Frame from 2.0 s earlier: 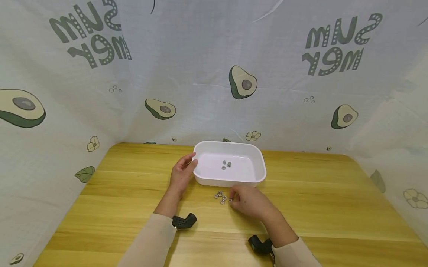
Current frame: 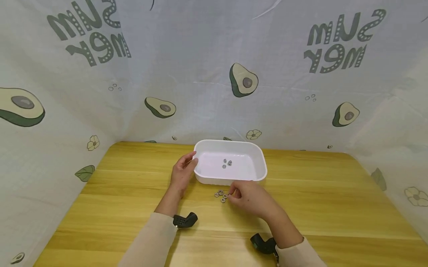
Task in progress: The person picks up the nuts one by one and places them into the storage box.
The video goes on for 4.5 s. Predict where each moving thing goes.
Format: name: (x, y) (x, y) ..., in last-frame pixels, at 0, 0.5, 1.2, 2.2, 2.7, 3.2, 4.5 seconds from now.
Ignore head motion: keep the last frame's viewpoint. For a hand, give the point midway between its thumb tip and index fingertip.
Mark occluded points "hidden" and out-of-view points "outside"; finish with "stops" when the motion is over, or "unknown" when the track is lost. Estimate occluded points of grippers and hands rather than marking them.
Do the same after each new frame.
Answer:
small silver hex nut: (228, 195) (230, 189) (235, 166) (227, 154) (228, 167) stops
right hand: (238, 199) (238, 194) (244, 168) (236, 155) (233, 155) (233, 165) (230, 204)

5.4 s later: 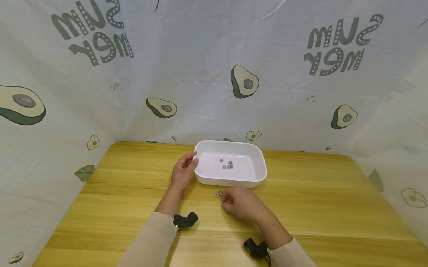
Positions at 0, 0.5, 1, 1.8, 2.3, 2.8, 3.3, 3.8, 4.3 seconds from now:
small silver hex nut: (223, 202) (222, 200) (223, 197) (223, 198) (221, 199) (234, 176) (232, 157) (230, 155) (224, 162)
right hand: (231, 206) (231, 204) (232, 202) (232, 202) (230, 203) (242, 180) (241, 161) (239, 158) (239, 158)

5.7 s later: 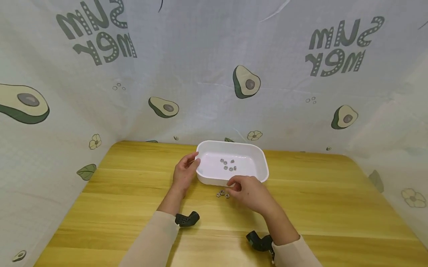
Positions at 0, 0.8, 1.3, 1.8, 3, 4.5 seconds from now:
small silver hex nut: (227, 196) (227, 198) (227, 198) (224, 196) (223, 197) (234, 164)
right hand: (235, 192) (236, 202) (237, 204) (233, 203) (231, 203) (244, 166)

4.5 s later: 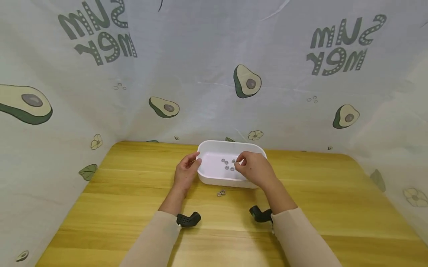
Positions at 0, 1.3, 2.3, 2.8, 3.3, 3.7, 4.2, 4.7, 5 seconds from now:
small silver hex nut: (223, 192) (223, 192) (223, 196) (225, 191) (238, 180) (241, 171) (240, 153) (238, 149) (236, 149)
right hand: (245, 166) (232, 196) (232, 200) (233, 197) (247, 186) (251, 176) (249, 158) (246, 153) (245, 151)

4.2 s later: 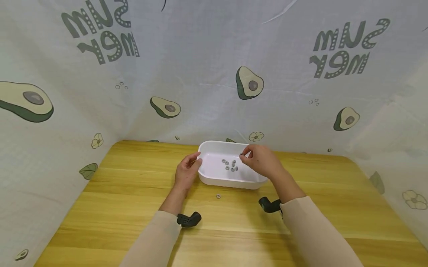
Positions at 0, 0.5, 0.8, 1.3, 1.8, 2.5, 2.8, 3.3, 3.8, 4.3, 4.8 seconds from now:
right hand: (250, 159) (248, 154) (247, 153) (245, 154) (240, 161) (226, 194) (226, 201) (226, 202) (226, 204) (227, 204) (228, 198)

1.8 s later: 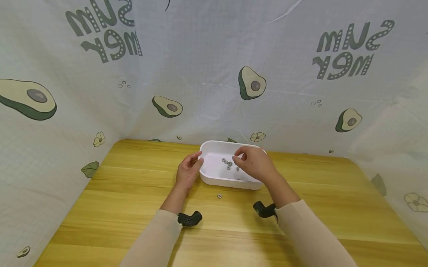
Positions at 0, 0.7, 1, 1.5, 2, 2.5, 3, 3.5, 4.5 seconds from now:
small silver hex nut: (219, 197) (219, 197) (220, 196) (219, 199) (219, 201) (219, 200) (221, 195) (226, 177) (225, 170)
right hand: (242, 161) (227, 194) (227, 201) (227, 202) (228, 204) (228, 204) (230, 198) (234, 183) (233, 174)

